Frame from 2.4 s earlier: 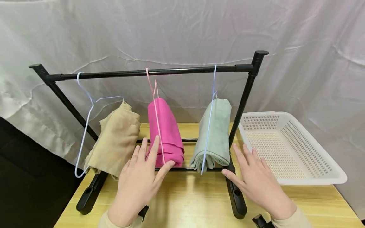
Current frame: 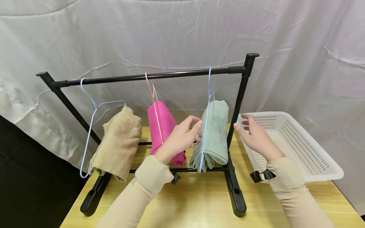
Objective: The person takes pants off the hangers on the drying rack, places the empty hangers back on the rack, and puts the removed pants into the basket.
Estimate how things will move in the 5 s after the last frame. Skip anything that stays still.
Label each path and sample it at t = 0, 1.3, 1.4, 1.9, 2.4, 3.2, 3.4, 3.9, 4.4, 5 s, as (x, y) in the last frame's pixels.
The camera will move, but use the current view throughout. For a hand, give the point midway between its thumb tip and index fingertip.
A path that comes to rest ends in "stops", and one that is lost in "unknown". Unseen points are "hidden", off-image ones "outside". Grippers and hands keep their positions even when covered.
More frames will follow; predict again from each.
mint green pants: (213, 136) (213, 136) (217, 132) (216, 134) (212, 132) (211, 131) (209, 132) (206, 128) (204, 131) (203, 137)
light blue hanger: (207, 118) (207, 118) (207, 118) (204, 115) (200, 112) (197, 111) (194, 113) (192, 109) (190, 114) (189, 121)
left hand: (204, 122) (213, 121) (212, 121) (206, 119) (202, 117) (199, 118) (197, 119) (194, 118) (191, 124) (191, 131)
right hand: (239, 119) (233, 115) (233, 115) (232, 116) (232, 116) (232, 116) (232, 116) (232, 116) (233, 128) (224, 141)

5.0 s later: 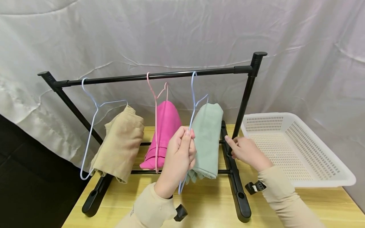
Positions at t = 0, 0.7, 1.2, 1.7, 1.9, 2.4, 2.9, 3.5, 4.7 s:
mint green pants: (206, 141) (206, 146) (206, 148) (206, 147) (206, 147) (207, 147) (207, 146) (216, 146) (238, 141)
light blue hanger: (192, 124) (192, 130) (190, 132) (190, 134) (189, 135) (188, 135) (184, 137) (185, 138) (191, 138)
left hand: (193, 134) (193, 140) (192, 142) (192, 143) (192, 144) (190, 144) (186, 145) stops
right hand: (228, 143) (211, 142) (206, 142) (204, 141) (204, 140) (203, 140) (206, 137) (218, 131) (245, 121)

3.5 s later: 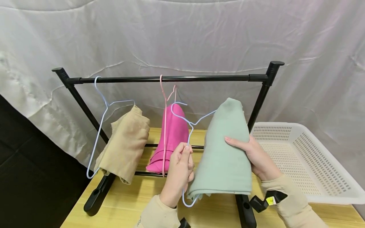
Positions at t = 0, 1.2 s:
mint green pants: (224, 152) (250, 149)
right hand: (227, 137) (258, 129)

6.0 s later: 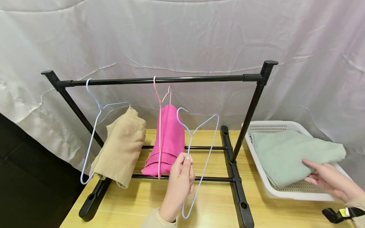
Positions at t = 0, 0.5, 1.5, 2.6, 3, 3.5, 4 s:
mint green pants: (292, 156) (311, 163) stops
light blue hanger: (197, 152) (198, 152) (202, 149) (207, 142) (208, 138) (208, 131) (206, 121)
left hand: (193, 160) (194, 161) (198, 157) (202, 149) (201, 145) (201, 138) (200, 129)
right hand: (302, 162) (309, 174) (285, 140) (255, 112) (248, 111) (248, 114) (248, 114)

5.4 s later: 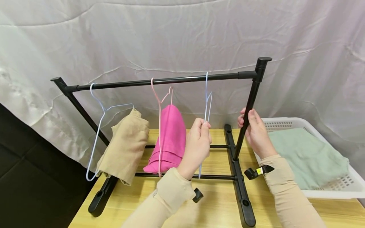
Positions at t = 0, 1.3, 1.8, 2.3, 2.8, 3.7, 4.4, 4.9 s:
light blue hanger: (206, 117) (211, 125) stops
left hand: (210, 126) (209, 132) (202, 137) (188, 134) (166, 125) (160, 117) (162, 118) (163, 119)

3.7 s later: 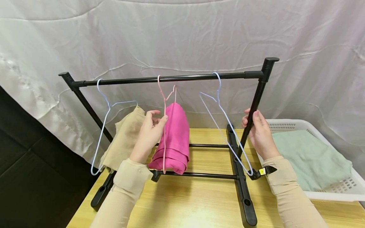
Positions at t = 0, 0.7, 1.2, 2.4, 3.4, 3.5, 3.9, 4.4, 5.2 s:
pink hanger: (165, 122) (165, 121) (164, 119) (166, 113) (170, 123) (169, 125) (169, 132) (170, 136) (173, 138)
bright pink pants: (173, 139) (173, 139) (174, 138) (173, 139) (174, 152) (174, 154) (172, 160) (172, 165) (176, 167)
left hand: (165, 114) (167, 115) (168, 116) (164, 114) (164, 129) (163, 131) (163, 138) (164, 142) (167, 145)
right hand: (252, 112) (251, 112) (251, 112) (251, 112) (251, 112) (250, 112) (250, 114) (252, 122) (237, 150)

